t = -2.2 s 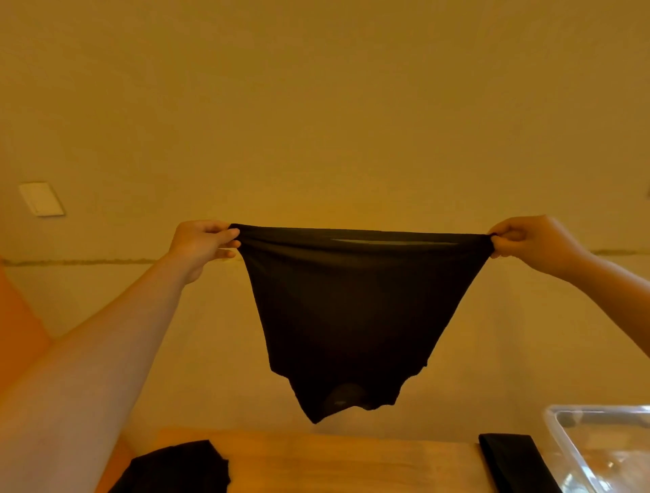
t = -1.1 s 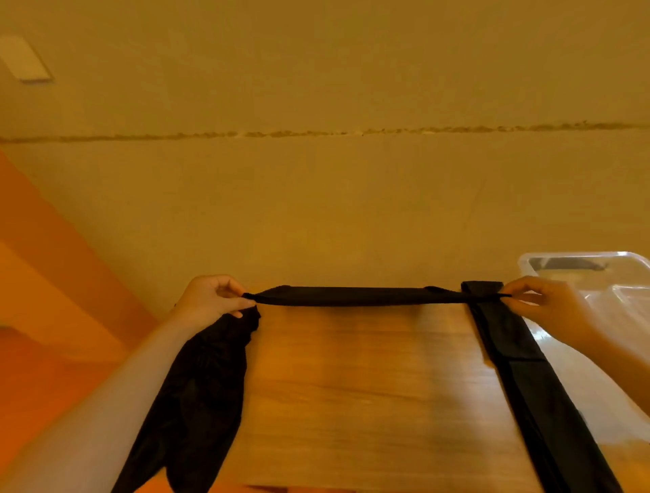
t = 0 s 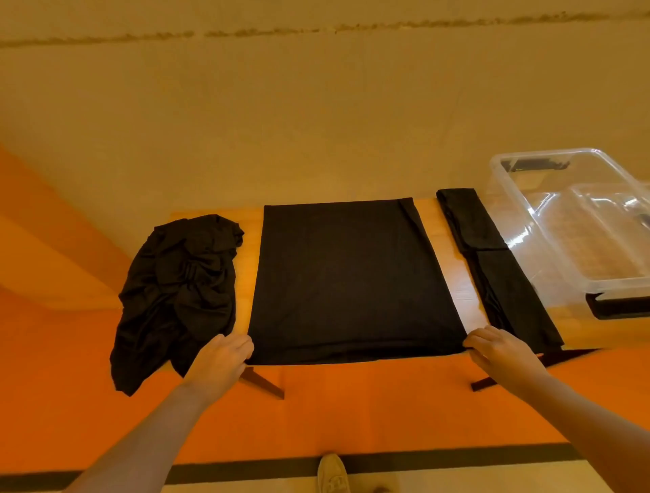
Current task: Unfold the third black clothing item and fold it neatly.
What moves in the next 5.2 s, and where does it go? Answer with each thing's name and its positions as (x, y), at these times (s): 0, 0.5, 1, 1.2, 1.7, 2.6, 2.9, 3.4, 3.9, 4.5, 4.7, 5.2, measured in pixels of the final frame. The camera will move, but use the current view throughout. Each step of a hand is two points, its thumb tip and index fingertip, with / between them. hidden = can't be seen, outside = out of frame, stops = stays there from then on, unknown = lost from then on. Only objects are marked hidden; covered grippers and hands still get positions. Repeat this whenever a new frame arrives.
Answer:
left hand: (235, 383)/(244, 371) (237, 396)/(250, 388) (294, 292)/(284, 274) (309, 256)/(298, 237) (304, 233)/(290, 214) (300, 225)/(288, 209) (297, 254)/(285, 236) (304, 325)/(299, 301) (243, 375)/(275, 331) (246, 390)/(270, 360) (251, 394)/(266, 373) (258, 380)/(263, 361)
right hand: (473, 364)/(465, 353) (477, 386)/(470, 370) (410, 294)/(406, 275) (383, 264)/(384, 242) (392, 218)/(402, 204) (388, 216)/(396, 200) (395, 247)/(405, 228) (406, 316)/(401, 292) (466, 358)/(427, 327) (478, 381)/(449, 346) (485, 384)/(464, 357) (495, 372)/(481, 353)

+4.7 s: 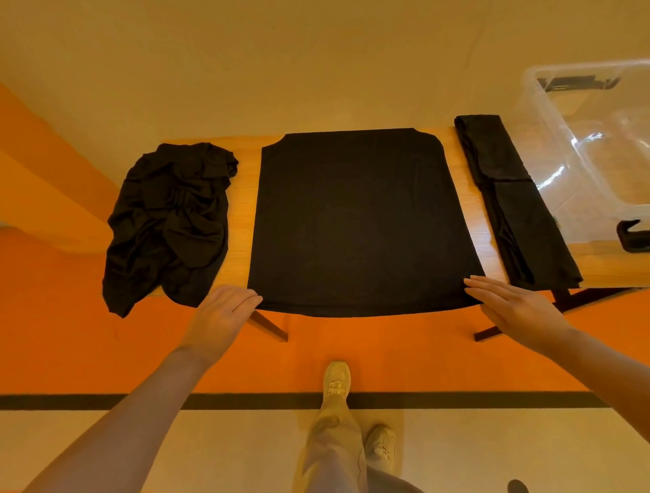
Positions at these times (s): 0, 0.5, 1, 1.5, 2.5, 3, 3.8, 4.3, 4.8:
black sleeveless top: (359, 224) (362, 218) (364, 220) (366, 235) (357, 200) (357, 192) (356, 187) (355, 193) (358, 226)
left hand: (243, 320)/(258, 299) (248, 303)/(253, 286) (247, 299)/(247, 291) (250, 333)/(252, 324) (233, 171)/(236, 167) (260, 116)/(260, 118) (295, 129)/(288, 124) (314, 168)/(299, 150) (317, 218)/(298, 195)
right hand: (489, 319)/(468, 292) (501, 306)/(488, 285) (513, 306)/(499, 287) (521, 336)/(507, 317) (494, 163)/(488, 157) (449, 113)/(446, 112) (412, 127)/(418, 119) (393, 159)/(399, 143) (402, 211)/(411, 188)

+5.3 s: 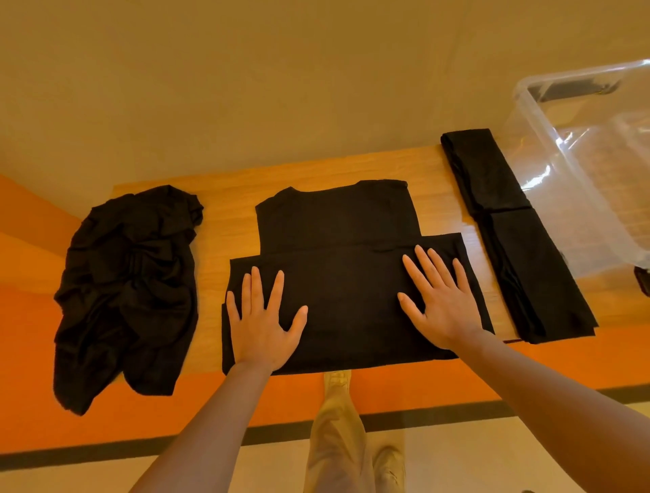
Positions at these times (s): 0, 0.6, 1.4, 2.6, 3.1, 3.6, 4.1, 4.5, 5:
black sleeveless top: (347, 283) (348, 279) (347, 284) (345, 256) (347, 266) stops
left hand: (301, 305)/(275, 273) (281, 258)/(264, 237) (241, 246)/(241, 241) (236, 161)/(238, 163) (324, 197)/(313, 170) (276, 193)/(259, 172) (295, 241)/(282, 213) (271, 275)/(252, 248) (278, 321)/(261, 288)
right hand: (401, 291)/(409, 254) (414, 245)/(416, 220) (451, 229)/(445, 215) (433, 152)/(435, 151) (357, 191)/(360, 169) (395, 173)/(411, 153) (379, 218)/(387, 192) (418, 246)/(434, 219) (418, 306)/(430, 271)

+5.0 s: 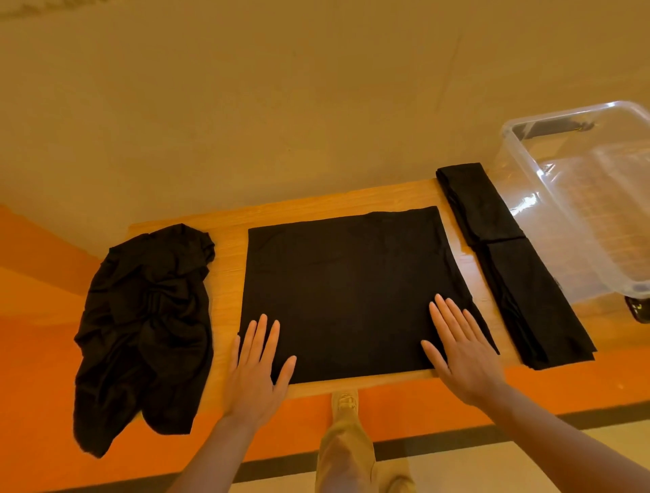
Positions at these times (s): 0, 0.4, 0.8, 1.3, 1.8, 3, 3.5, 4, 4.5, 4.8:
black sleeveless top: (355, 297) (355, 297) (355, 297) (355, 308) (358, 310) (355, 280) (352, 264) (347, 253) (343, 253) (341, 252)
left hand: (291, 356)/(273, 324) (287, 398)/(275, 359) (244, 430)/(262, 390) (241, 438)/(251, 417) (252, 419)/(258, 408) (237, 243)/(235, 241) (260, 208)/(258, 211) (339, 234)/(341, 229) (341, 245)/(341, 237) (342, 246)/(342, 242)
right hand: (425, 338)/(435, 302) (453, 381)/(454, 338) (501, 391)/(473, 360) (509, 407)/(490, 383) (513, 386)/(499, 365) (468, 226)/(466, 222) (430, 194)/(433, 192) (348, 236)/(347, 236) (349, 244)/(343, 244) (349, 241)/(339, 245)

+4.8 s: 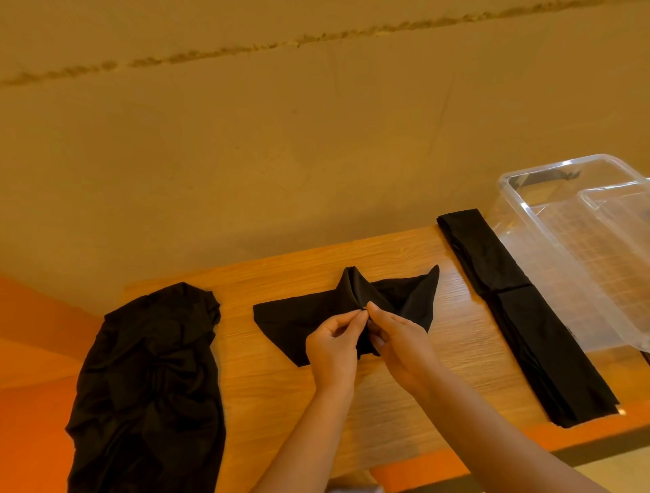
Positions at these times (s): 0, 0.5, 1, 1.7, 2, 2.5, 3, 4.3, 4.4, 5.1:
black sleeveless top: (351, 305) (350, 305) (351, 304) (358, 313) (357, 309) (370, 254) (365, 214) (341, 213) (342, 255) (362, 354)
left hand: (363, 312)/(363, 308) (355, 312)/(357, 308) (350, 304)/(359, 303) (348, 270)/(348, 269) (339, 261)/(340, 259) (318, 184)/(331, 189) (280, 124)/(277, 127) (271, 208)/(274, 207) (286, 267)/(288, 262) (337, 480)/(328, 463)
right hand: (371, 307)/(359, 309) (372, 308)/(357, 311) (368, 312)/(366, 314) (371, 317)/(366, 317) (401, 307)/(396, 300) (460, 244)/(445, 241) (478, 141)/(467, 136) (413, 199)/(406, 193) (411, 257)/(403, 249) (451, 454)/(445, 437)

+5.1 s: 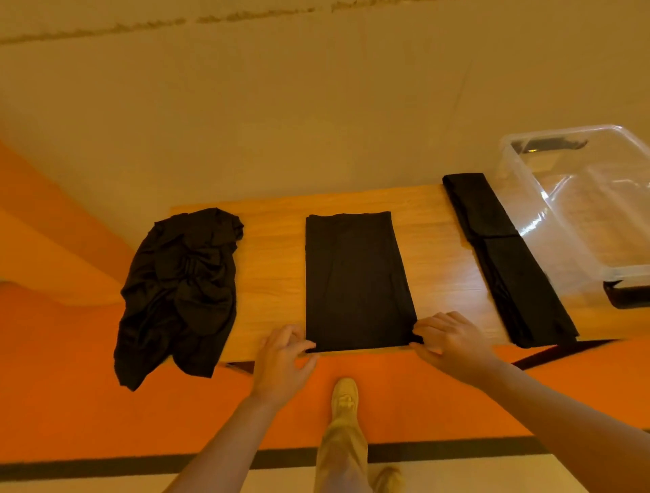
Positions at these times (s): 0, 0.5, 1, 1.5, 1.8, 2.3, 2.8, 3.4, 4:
black sleeveless top: (356, 282) (356, 282) (356, 282) (356, 282) (356, 282) (356, 282) (356, 282) (364, 297) (364, 288)
left hand: (318, 354)/(313, 344) (347, 300)/(332, 274) (336, 253)/(321, 231) (340, 228)/(324, 206) (331, 234)/(323, 212) (326, 323)/(326, 298) (310, 368)/(325, 336) (320, 359)/(320, 346) (316, 289)/(315, 287)
right hand: (413, 344)/(413, 337) (368, 298)/(382, 270) (360, 246)/(373, 222) (361, 224)/(373, 201) (364, 229)/(369, 209) (377, 320)/(373, 295) (422, 360)/(398, 331) (428, 356)/(419, 341) (411, 282)/(410, 280)

